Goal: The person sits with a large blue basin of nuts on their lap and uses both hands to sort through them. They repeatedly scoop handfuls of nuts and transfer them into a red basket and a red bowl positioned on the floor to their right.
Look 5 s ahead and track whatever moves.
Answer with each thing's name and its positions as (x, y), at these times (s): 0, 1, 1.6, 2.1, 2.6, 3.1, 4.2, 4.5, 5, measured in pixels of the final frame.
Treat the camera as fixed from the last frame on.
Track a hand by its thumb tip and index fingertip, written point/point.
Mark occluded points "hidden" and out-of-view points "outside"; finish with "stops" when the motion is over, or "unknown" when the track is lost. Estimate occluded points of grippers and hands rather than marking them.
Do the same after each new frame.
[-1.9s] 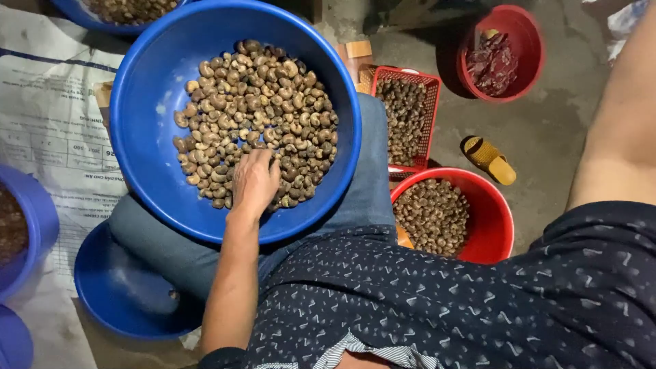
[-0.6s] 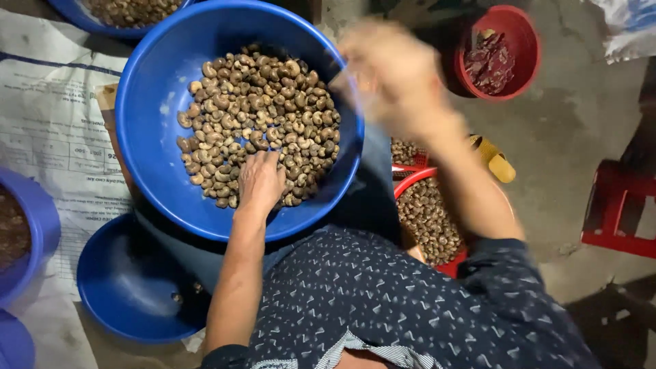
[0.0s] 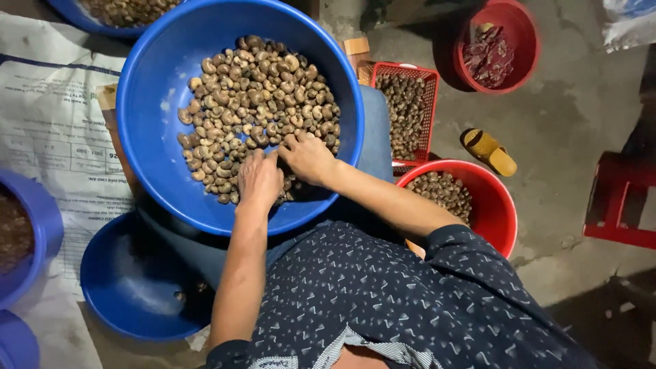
left hand: (279, 170)/(273, 156) (277, 170)/(271, 157) (277, 170)/(271, 156) (277, 170)/(271, 155) (277, 169)/(272, 154) (271, 166)/(266, 156) (282, 161)/(277, 142) (275, 152)/(269, 146) (258, 129)/(261, 127)
right hand: (290, 152)/(288, 150) (288, 153)/(284, 152) (287, 153)/(284, 152) (287, 153)/(282, 151) (290, 153)/(284, 150) (310, 151)/(298, 145) (293, 140)/(290, 140) (289, 140)/(285, 136) (290, 146)/(280, 139)

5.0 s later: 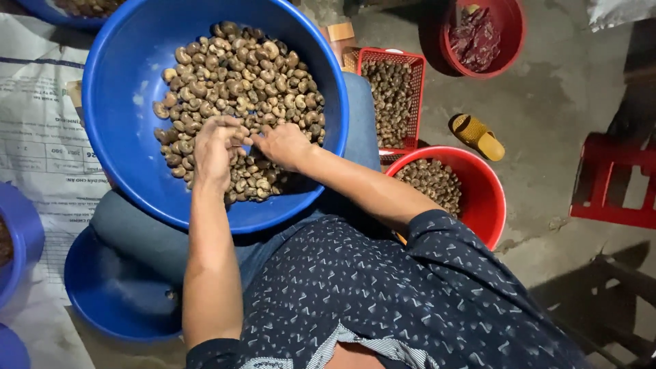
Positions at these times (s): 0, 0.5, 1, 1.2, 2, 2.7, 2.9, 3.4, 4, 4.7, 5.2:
handful of cashew nuts: hidden hidden hidden hidden hidden (233, 142) (219, 144) (214, 146) (207, 149) (239, 134) (258, 126)
left hand: (232, 127)/(235, 124) (241, 140)/(237, 134) (239, 150)/(245, 142) (234, 151)/(240, 145) (251, 133)/(252, 143) (231, 125)/(241, 121) (204, 120)/(225, 127) (248, 153)/(253, 144) (198, 133)/(207, 129) (242, 157)/(232, 153) (227, 137)/(223, 138)
right hand: (268, 143)/(258, 136) (276, 129)/(276, 114) (278, 131)/(269, 122) (266, 138)/(262, 132) (284, 86)/(284, 97) (280, 123)/(279, 117) (276, 139)/(267, 124) (267, 131)/(272, 119) (253, 116)/(264, 119) (246, 129)/(256, 125) (245, 102)/(241, 118)

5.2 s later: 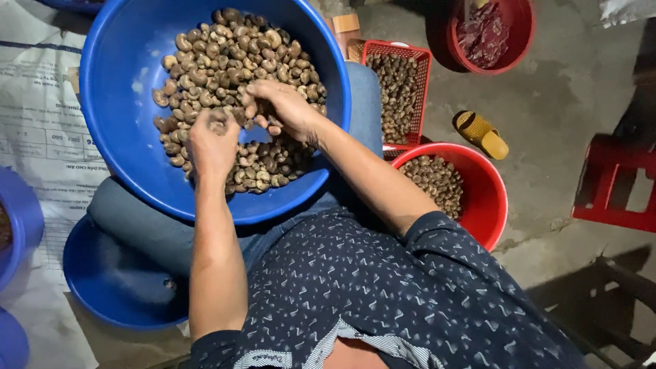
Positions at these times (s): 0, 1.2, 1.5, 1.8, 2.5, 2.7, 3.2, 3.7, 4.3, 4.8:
handful of cashew nuts: (262, 109) (409, 63) (413, 76) hidden hidden hidden hidden hidden hidden hidden
left hand: (230, 120)/(226, 121) (247, 123)/(250, 115) (245, 125)/(248, 119) (246, 125)/(247, 117) (234, 120)/(231, 111) (235, 120)/(234, 110) (249, 114)/(249, 89) (247, 107)/(242, 103) (262, 130)/(263, 131) (254, 125)/(248, 126)
right hand: (249, 84)/(245, 100) (425, 42)/(409, 45) (441, 58)/(423, 62) (405, 66)/(400, 66) (287, 77)/(282, 69) (279, 90)/(270, 81) (267, 98)/(262, 88) (287, 45)/(266, 54) (271, 100)/(266, 88) (267, 91)/(261, 81)

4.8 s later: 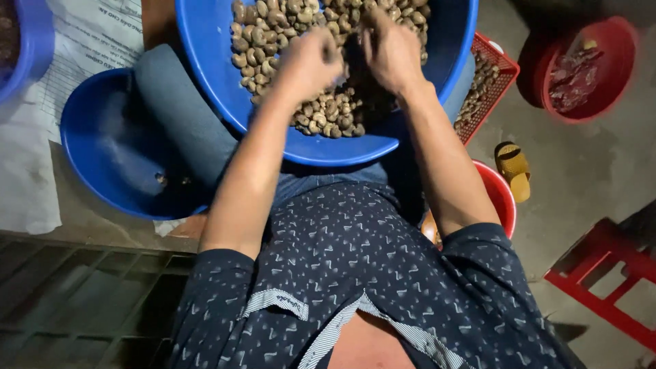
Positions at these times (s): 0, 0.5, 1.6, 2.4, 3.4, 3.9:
left hand: (334, 62)/(329, 61) (296, 31)/(287, 25) (303, 46)/(281, 11) (294, 15)/(285, 25) outside/(297, 17) (281, 32)/(280, 16)
right hand: (369, 33)/(369, 19) (378, 10)/(382, 2) (353, 24)/(345, 22) (311, 71)/(314, 51) (307, 77)/(312, 62) (313, 62)/(323, 43)

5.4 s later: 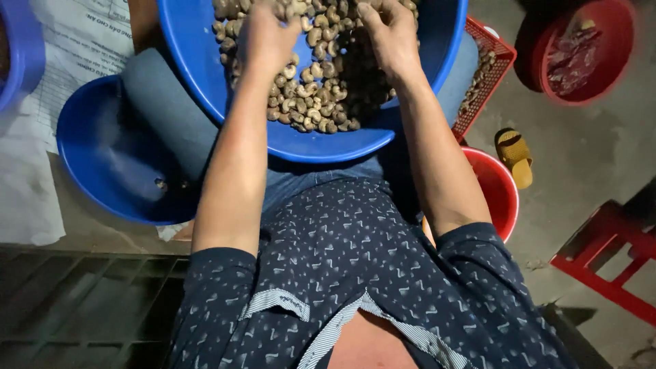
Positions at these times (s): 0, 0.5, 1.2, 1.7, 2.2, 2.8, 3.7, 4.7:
handful of cashew nuts: (287, 10) (306, 40) (414, 22) (480, 75) hidden hidden hidden hidden
left hand: (294, 22)/(284, 14) (325, 48)/(329, 24) (299, 53)/(301, 39) (294, 68)/(290, 54) (305, 62)/(303, 50) (291, 63)/(291, 48) (310, 93)/(310, 73) (306, 100)/(304, 82)
right hand: (364, 9)/(361, 14) (324, 8)/(299, 29) outside (512, 65)/(488, 58) (482, 92)/(467, 98) (422, 43)/(442, 30) (439, 50)/(445, 36) (439, 51)/(447, 38)

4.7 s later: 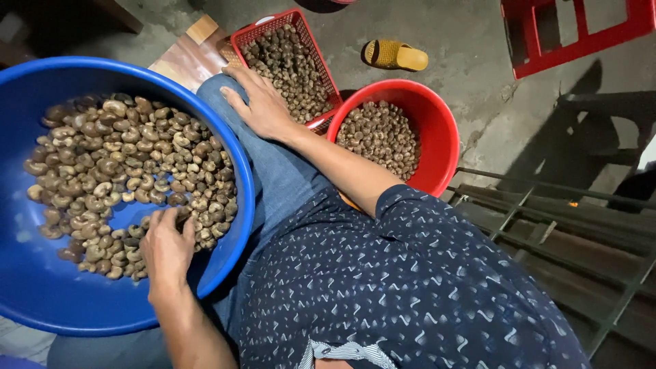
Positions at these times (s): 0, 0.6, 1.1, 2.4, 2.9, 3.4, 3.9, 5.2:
left hand: (191, 223)/(178, 212) (190, 224)/(175, 213) (189, 222)/(171, 215) (175, 211)/(165, 212) (146, 210)/(136, 206) (145, 213)/(136, 206) (130, 205)/(123, 194) (91, 216)/(98, 202)
right hand: (225, 90)/(226, 68) (227, 90)/(227, 66) (227, 90)/(227, 66) (223, 78)/(224, 56) (225, 88)/(212, 72) (175, 158)/(159, 154) (165, 167)/(157, 157) (132, 177)/(137, 189)

